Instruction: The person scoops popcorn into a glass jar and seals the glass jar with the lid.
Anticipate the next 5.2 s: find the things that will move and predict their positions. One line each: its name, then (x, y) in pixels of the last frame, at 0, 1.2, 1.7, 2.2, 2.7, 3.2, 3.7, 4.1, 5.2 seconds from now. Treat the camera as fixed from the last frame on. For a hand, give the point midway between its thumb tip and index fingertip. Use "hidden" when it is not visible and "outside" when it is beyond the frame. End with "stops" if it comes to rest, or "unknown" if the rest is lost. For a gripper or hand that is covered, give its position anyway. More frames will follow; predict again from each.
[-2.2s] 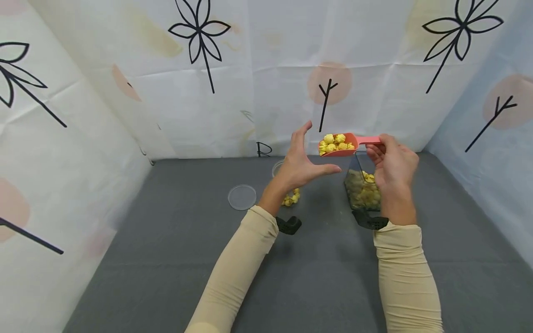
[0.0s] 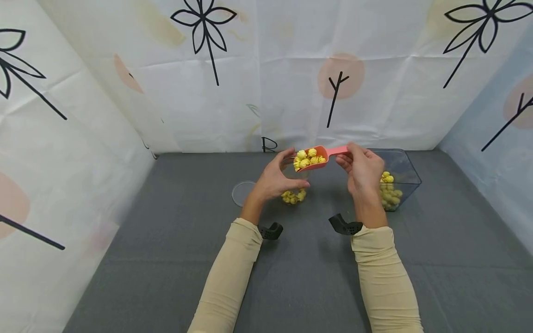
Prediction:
pink plastic scoop: (319, 157) (319, 157) (319, 157) (319, 156) (326, 152) (342, 147) (367, 142) (389, 140) (404, 158)
left hand: (301, 165) (301, 167) (301, 167) (301, 168) (301, 166) (305, 155) (324, 148) (346, 145) (382, 161)
right hand: (347, 143) (350, 142) (346, 140) (347, 141) (357, 139) (378, 134) (408, 129) (435, 127) (427, 140)

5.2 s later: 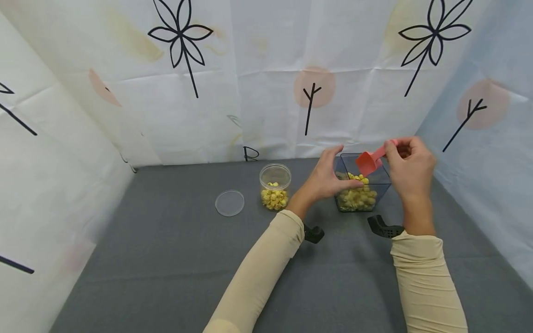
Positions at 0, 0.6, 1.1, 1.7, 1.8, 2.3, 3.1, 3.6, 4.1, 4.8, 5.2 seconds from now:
pink plastic scoop: (373, 160) (373, 165) (372, 168) (370, 169) (370, 169) (366, 173) (363, 174) (363, 174) (366, 174) stops
right hand: (391, 142) (382, 151) (380, 153) (377, 155) (377, 155) (373, 161) (376, 163) (374, 163) (384, 159) (390, 158) (388, 160)

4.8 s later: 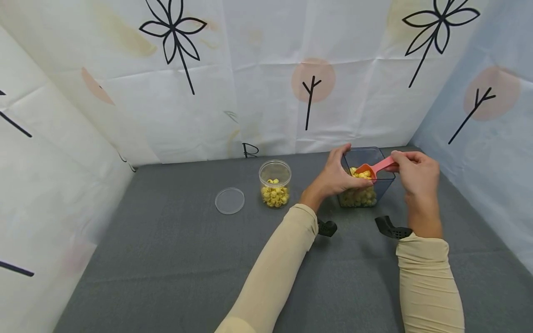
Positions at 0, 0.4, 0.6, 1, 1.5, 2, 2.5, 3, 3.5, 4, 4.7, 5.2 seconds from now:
pink plastic scoop: (371, 170) (371, 170) (371, 170) (374, 169) (376, 168) (379, 166) (385, 163) (384, 159) (387, 153) (374, 148) (348, 144) (325, 145)
left hand: (362, 162) (362, 162) (362, 162) (362, 162) (362, 162) (361, 162) (362, 162) (361, 160) (359, 156) (351, 150) (323, 144) (297, 144)
right hand: (394, 153) (392, 155) (392, 155) (399, 157) (403, 156) (410, 154) (418, 151) (418, 148) (422, 144) (408, 138) (377, 133) (355, 132)

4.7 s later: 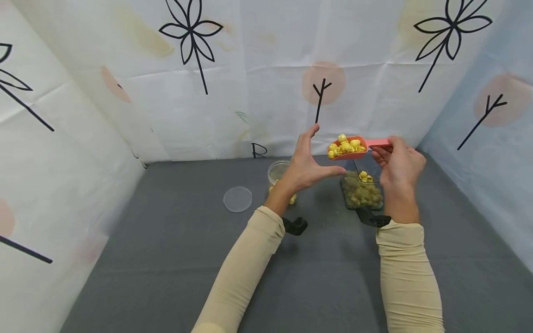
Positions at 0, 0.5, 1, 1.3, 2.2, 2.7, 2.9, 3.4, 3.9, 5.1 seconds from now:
pink plastic scoop: (357, 146) (334, 147) (316, 151) (309, 155) (305, 159) (306, 160) (304, 159) (304, 158) (303, 158) (314, 149)
left hand: (332, 145) (307, 145) (293, 154) (289, 159) (288, 168) stops
right hand: (387, 136) (365, 135) (344, 139) (335, 142) (331, 146) (332, 145) (332, 143) (332, 141) (329, 140) (343, 137)

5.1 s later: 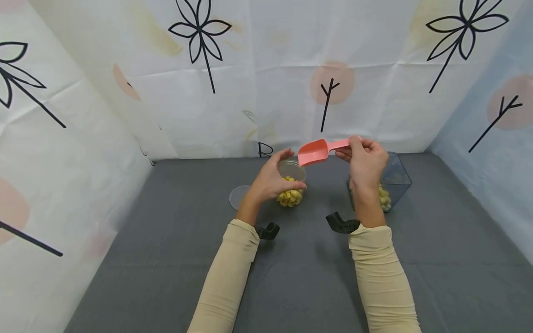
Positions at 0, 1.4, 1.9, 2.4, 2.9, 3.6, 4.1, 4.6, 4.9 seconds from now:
pink plastic scoop: (321, 150) (383, 147) (395, 152) (397, 161) (392, 164) (383, 168) (384, 170) (380, 172) (379, 173)
left hand: (298, 167) (342, 155) (361, 159) (375, 165) stops
right hand: (351, 138) (424, 134) (435, 137) (423, 143) (403, 150) (390, 159) stops

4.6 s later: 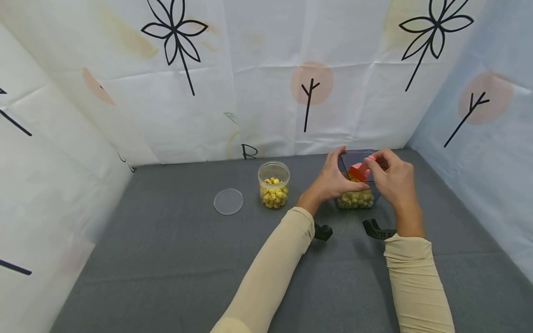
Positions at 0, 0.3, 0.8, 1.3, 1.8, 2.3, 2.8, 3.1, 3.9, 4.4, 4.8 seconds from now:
pink plastic scoop: (361, 170) (360, 171) (360, 170) (359, 171) (360, 171) (359, 172) (361, 174) (364, 173) (370, 170) stops
right hand: (369, 159) (370, 160) (369, 160) (371, 160) (373, 159) (372, 160) (375, 159) (381, 158) (394, 154) (399, 155) (399, 156)

